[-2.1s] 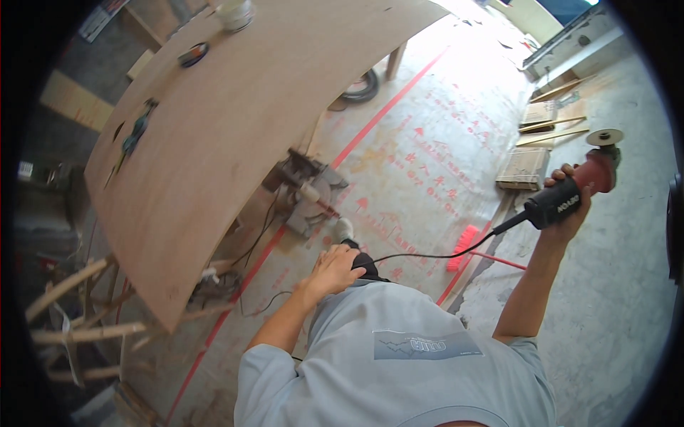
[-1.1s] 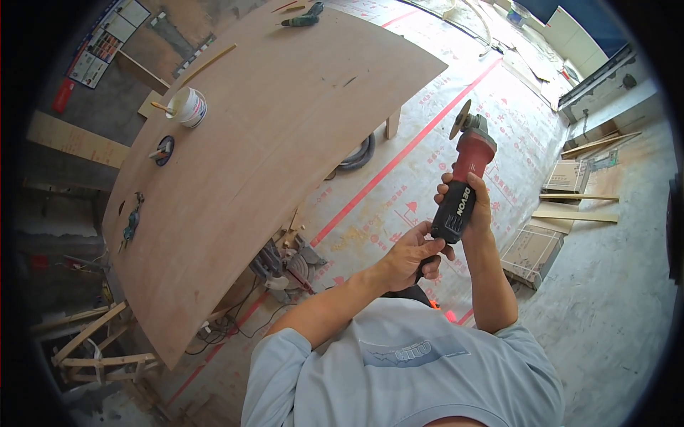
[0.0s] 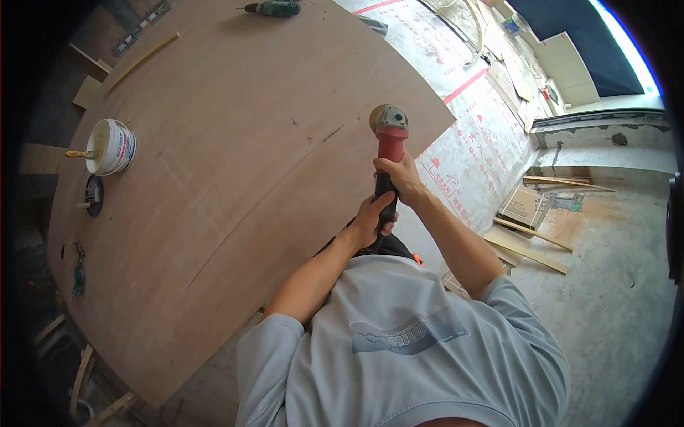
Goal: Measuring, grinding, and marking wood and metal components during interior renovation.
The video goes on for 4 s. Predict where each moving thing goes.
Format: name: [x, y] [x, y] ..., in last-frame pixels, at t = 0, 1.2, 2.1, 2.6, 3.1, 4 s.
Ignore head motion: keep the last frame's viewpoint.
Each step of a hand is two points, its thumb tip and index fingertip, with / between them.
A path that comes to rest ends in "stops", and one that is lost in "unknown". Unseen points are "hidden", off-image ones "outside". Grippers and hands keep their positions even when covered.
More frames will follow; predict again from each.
red and black corded angle grinder: [390, 162] [381, 158] [382, 159] [371, 135] [363, 128] [362, 125]
left hand: [391, 191]/[392, 200] [387, 183]/[388, 194] [390, 185]/[390, 195] [382, 158]/[384, 169] [375, 148]/[377, 160] [374, 149]/[377, 160]
right hand: [376, 162]/[383, 157] [368, 159]/[375, 154] [369, 161]/[376, 155] [360, 136]/[365, 133] [351, 129]/[356, 125] [351, 128]/[356, 126]

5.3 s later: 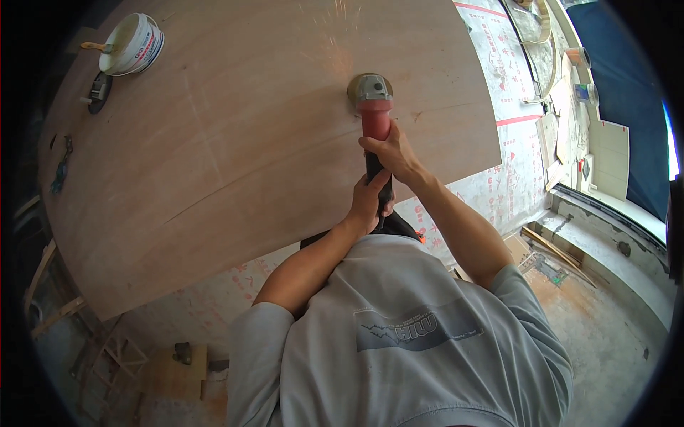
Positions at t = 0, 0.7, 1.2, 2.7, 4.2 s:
red and black corded angle grinder: [376, 136] [373, 137] [377, 136] [398, 133] [399, 134]
left hand: [386, 169]/[386, 177] [384, 169]/[384, 178] [387, 171]/[388, 180] [441, 180]/[431, 167] [443, 178]/[437, 170]
right hand: [363, 139]/[372, 129] [359, 142]/[369, 130] [363, 142]/[373, 132] [391, 151]/[397, 128] [395, 151]/[399, 128]

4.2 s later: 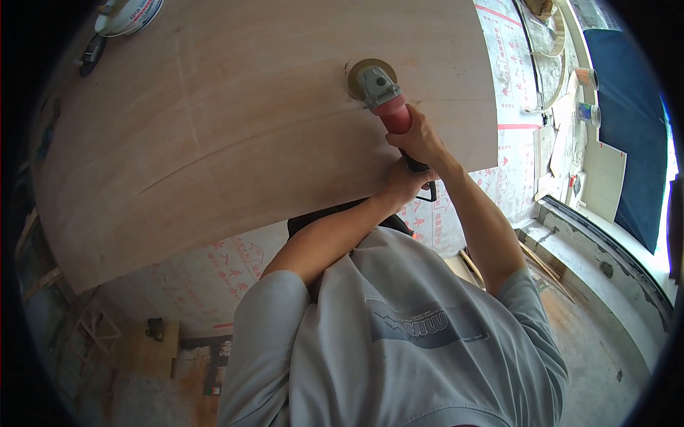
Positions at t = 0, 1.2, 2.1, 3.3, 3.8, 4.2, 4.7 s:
red and black corded angle grinder: [397, 121] [481, 159] [436, 310] [163, 412] outside [145, 412] [105, 377]
left hand: [437, 173]/[431, 163] [437, 224]/[434, 181] [403, 315]/[404, 300] [173, 407]/[168, 401] outside [152, 409]/[153, 405] [112, 378]/[110, 370]
right hand: [390, 137]/[397, 115] [476, 146]/[475, 142] [442, 288]/[435, 260] [226, 316]/[227, 310] [191, 268]/[189, 260] [135, 371]/[133, 375] [127, 377]/[127, 380]

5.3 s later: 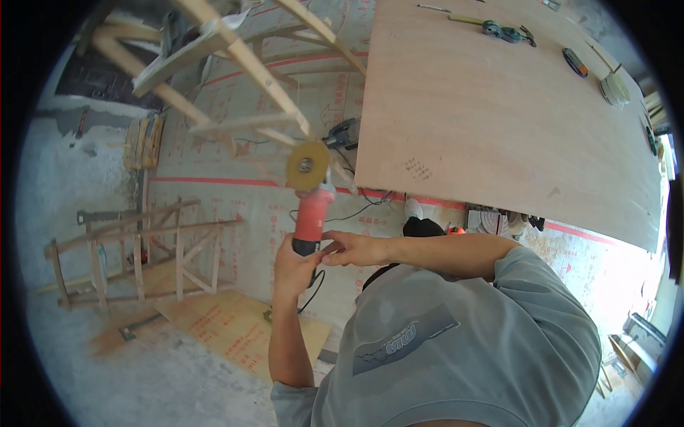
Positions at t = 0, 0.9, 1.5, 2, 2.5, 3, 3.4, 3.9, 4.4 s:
red and black corded angle grinder: [310, 219] [434, 100] [445, 101] [435, 88] stops
left hand: [322, 253]/[309, 239] [317, 245]/[315, 235] [327, 202]/[322, 203] [339, 151]/[337, 156] [329, 172]/[330, 173] [358, 179]/[349, 167] [381, 193]/[388, 187] [363, 184]/[356, 194] [352, 179]/[345, 173]
right hand: [327, 265]/[320, 249] [430, 94]/[431, 101] [431, 99]/[439, 107] [427, 84]/[441, 96] [431, 82]/[443, 93] [437, 126]/[448, 123] [408, 268]/[419, 270] [373, 322]/[378, 318] [389, 308]/[391, 304]

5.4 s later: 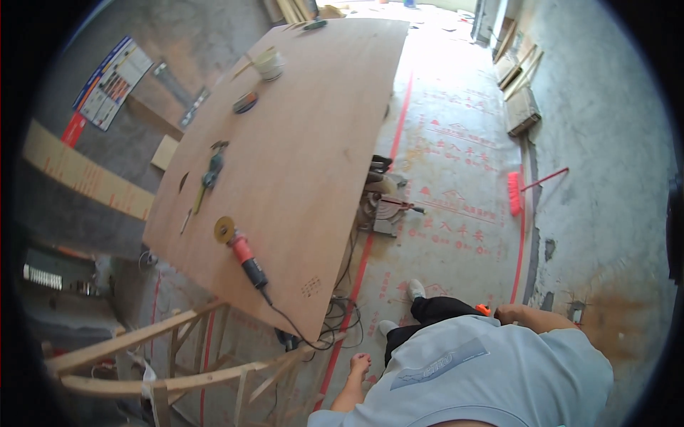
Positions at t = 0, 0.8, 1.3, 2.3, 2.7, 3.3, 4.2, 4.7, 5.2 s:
red pencil: hidden [528, 226] [537, 156] [472, 30] [431, 17] [394, 10] [301, 23] [224, 51] [211, 60]
left hand: [369, 353]/[368, 354] [401, 231]/[399, 232] [426, 159]/[421, 162] [426, 32]/[424, 33] [397, 13]/[395, 14] [358, 4]/[356, 6] [267, 30]/[266, 32] [208, 53]/[207, 57] [144, 100]/[139, 105]
right hand: [495, 327]/[499, 327] [525, 238]/[525, 237] [528, 158]/[529, 160] [467, 29]/[468, 32] [458, 29]/[460, 31] [391, 11]/[392, 12] [298, 24]/[299, 25] [223, 51]/[224, 53] [211, 61]/[212, 62]

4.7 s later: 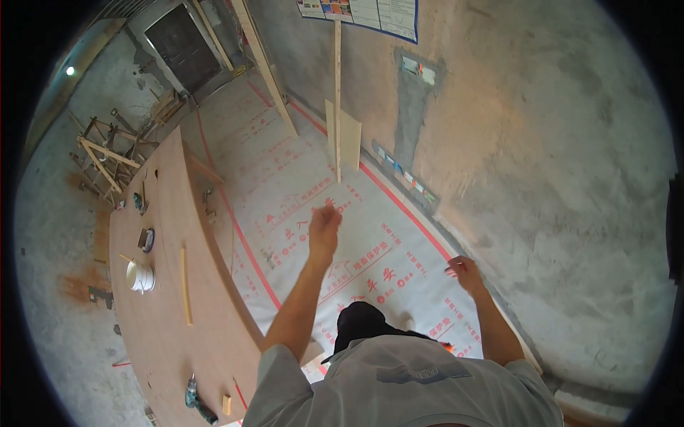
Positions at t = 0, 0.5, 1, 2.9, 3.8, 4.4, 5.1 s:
long wooden plank: [338, 101] [346, 68] [331, 87] [331, 314] outside outside [170, 402]
red pencil: [454, 267] [442, 223] [418, 199] hidden hidden outside outside
left hand: [337, 214]/[334, 209] [351, 57]/[335, 51] [330, 45]/[325, 39] [440, 418]/[428, 422] outside outside outside
right hand: [451, 262]/[448, 264] [438, 221]/[439, 225] [410, 199]/[411, 199] [311, 271]/[294, 288] outside outside/[190, 426] outside

